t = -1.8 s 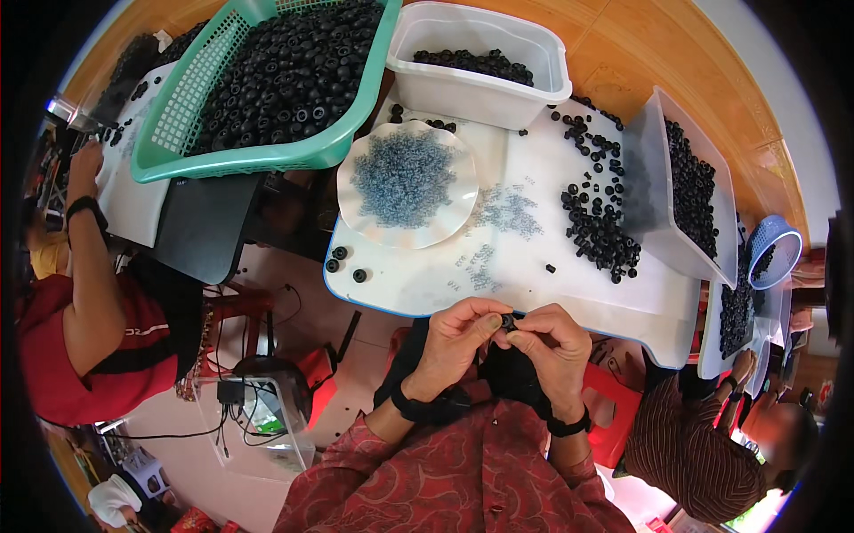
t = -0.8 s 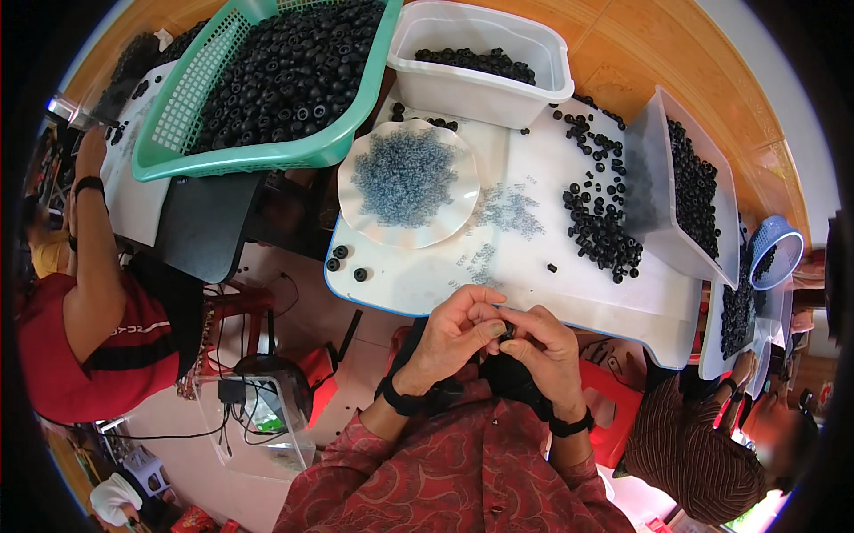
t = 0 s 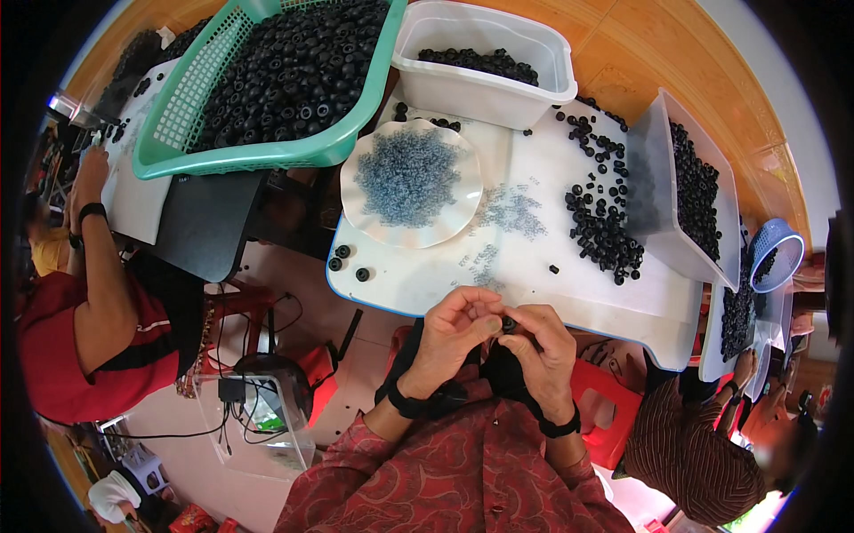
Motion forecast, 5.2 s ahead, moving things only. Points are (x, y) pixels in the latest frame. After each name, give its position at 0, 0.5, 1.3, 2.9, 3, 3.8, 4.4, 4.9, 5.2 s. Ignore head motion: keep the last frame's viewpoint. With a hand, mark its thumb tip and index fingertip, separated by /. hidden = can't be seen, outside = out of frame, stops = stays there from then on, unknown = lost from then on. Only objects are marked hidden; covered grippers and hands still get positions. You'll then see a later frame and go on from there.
left hand: (499, 323)/(498, 294) (507, 360)/(515, 303) (519, 363)/(524, 309) (504, 335)/(512, 298) (504, 334)/(512, 299) (498, 321)/(511, 307) (494, 315)/(508, 304) stops
right hand: (502, 336)/(510, 307) (505, 341)/(514, 312) (507, 344)/(518, 318) (511, 339)/(517, 309) (511, 338)/(517, 309) (514, 331)/(517, 305) stops

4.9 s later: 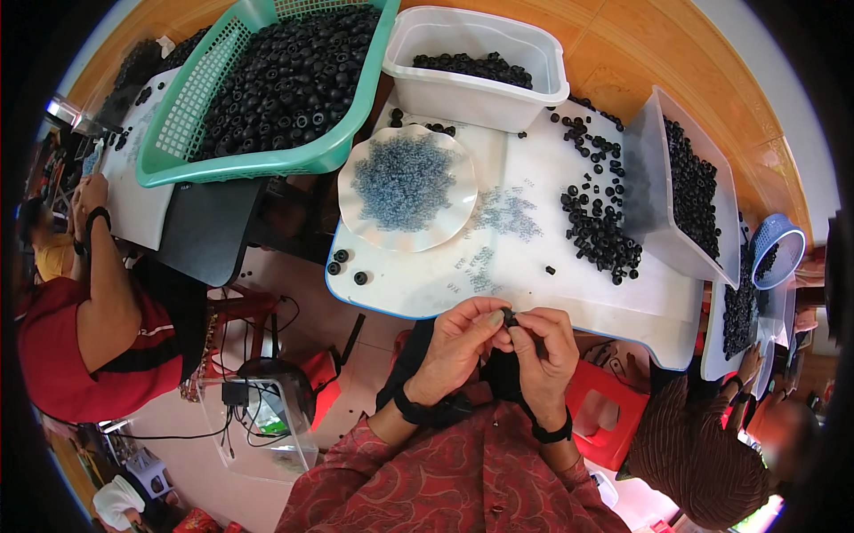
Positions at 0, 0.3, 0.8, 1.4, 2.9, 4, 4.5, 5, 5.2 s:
black plastic wheel-shaped ring: (507, 316) (506, 315) (506, 315) (504, 315) (507, 319) (489, 303) stops
small black plastic hub insert: hidden hidden (517, 320) (519, 320) (522, 327) (524, 291) (531, 280) (543, 276) (548, 267)
left hand: (494, 313)/(506, 303) (492, 315)/(505, 300) (493, 314)/(508, 302) (490, 311)/(507, 304) (493, 318)/(507, 306) (482, 303)/(492, 289) stops
right hand: (515, 328)/(520, 317) (514, 328)/(519, 315) (519, 327)/(522, 316) (522, 328)/(524, 317) (523, 331)/(529, 323) (534, 291)/(522, 285) (539, 280)/(530, 272) (550, 280)/(545, 271) (552, 276)/(550, 268)

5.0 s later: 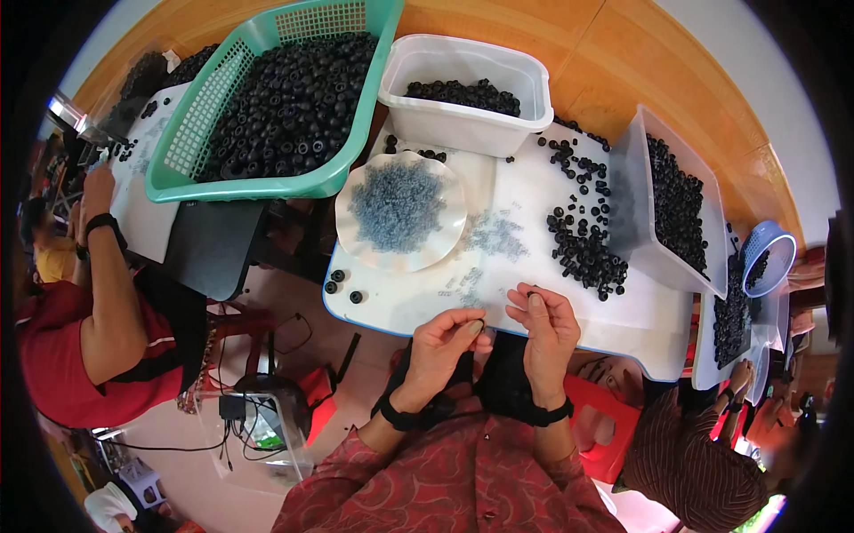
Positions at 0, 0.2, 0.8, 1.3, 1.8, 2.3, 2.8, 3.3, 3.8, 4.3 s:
black plastic wheel-shaped ring: (480, 324) (480, 323) (479, 324) (479, 325) (472, 317) (475, 322) (479, 327) (483, 327) (488, 335) (489, 343)
left hand: (475, 326)/(482, 313) (474, 325)/(482, 313) (472, 325)/(481, 314) (471, 325)/(481, 313) (459, 315)/(474, 303) (465, 321)/(478, 309) (470, 325)/(482, 313) (472, 322)/(488, 316) (475, 330)/(492, 322) (476, 340)/(495, 331)
right hand: (537, 298)/(532, 289) (539, 293)/(537, 286) (521, 266)/(524, 264) (518, 266)/(521, 264) (500, 318)/(504, 317) (489, 333)/(494, 331) (491, 333)/(496, 331) (495, 330)/(497, 328) (500, 337)/(503, 334) (498, 351)/(504, 346)

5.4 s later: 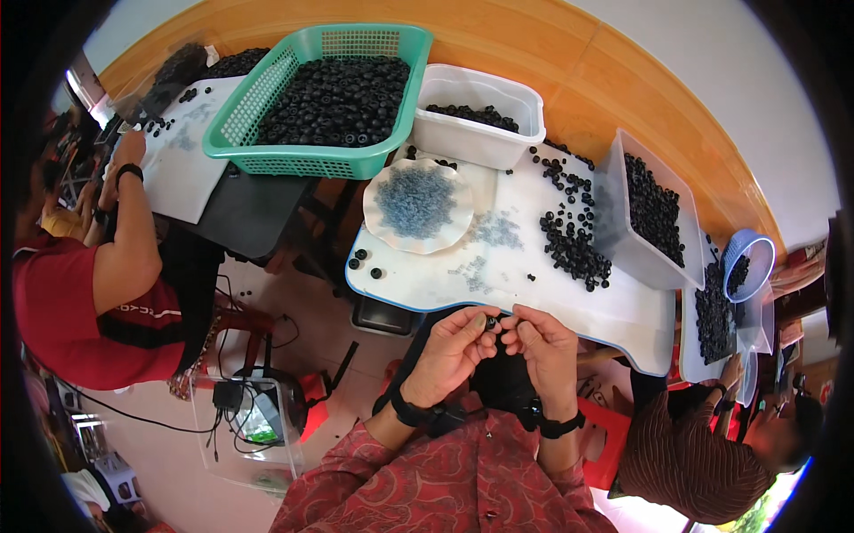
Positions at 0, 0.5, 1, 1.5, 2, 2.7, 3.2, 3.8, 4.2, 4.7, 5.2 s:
small black plastic hub insert: (519, 321) (517, 321) (513, 320) (509, 318) (506, 319) (503, 320) (501, 319) (501, 322) hidden hidden hidden
right hand: (521, 326)/(515, 308) (524, 324)/(514, 309) (517, 327)/(514, 312) (515, 323)/(514, 309) (510, 323)/(508, 312) (505, 327)/(505, 316) (504, 326)/(503, 316) (502, 328)/(503, 318) stops

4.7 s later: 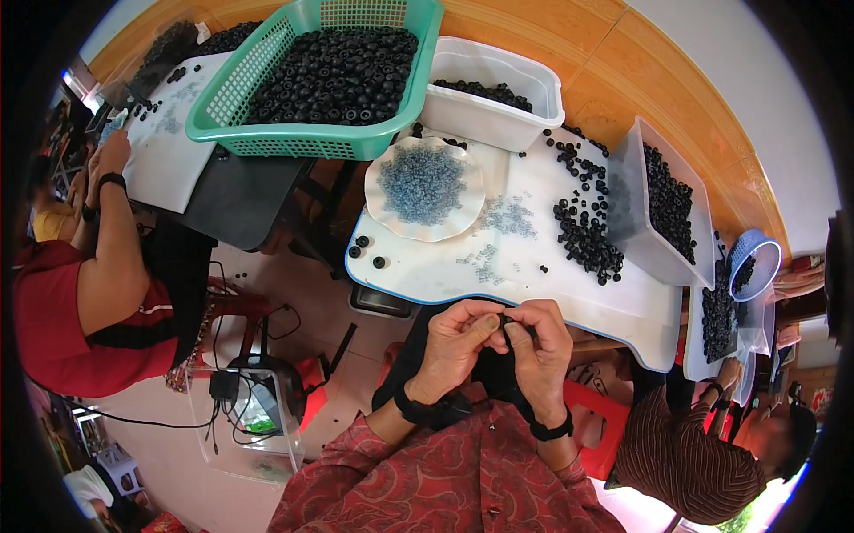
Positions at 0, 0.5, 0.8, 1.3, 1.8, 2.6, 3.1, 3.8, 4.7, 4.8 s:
black plastic wheel-shaped ring: (503, 320) (502, 319) (501, 322) (496, 326) (496, 327) (497, 327) (498, 322) (510, 323) (532, 333) (533, 334)
left hand: (492, 319)/(501, 308) (489, 319)/(497, 309) (487, 319)/(501, 310) (482, 322)/(494, 314) (481, 321)/(496, 316) (482, 327)/(500, 312) (482, 323)/(497, 310) (495, 321)/(508, 312) (520, 333)/(528, 326) (521, 334)/(529, 327)
right hand: (512, 324)/(514, 314) (508, 325)/(512, 315) (510, 326)/(512, 316) (508, 330)/(509, 321) (506, 331)/(508, 321) (507, 330)/(512, 320) (509, 330)/(513, 318) (524, 332)/(528, 323) (534, 341)/(540, 331) (535, 342)/(541, 330)

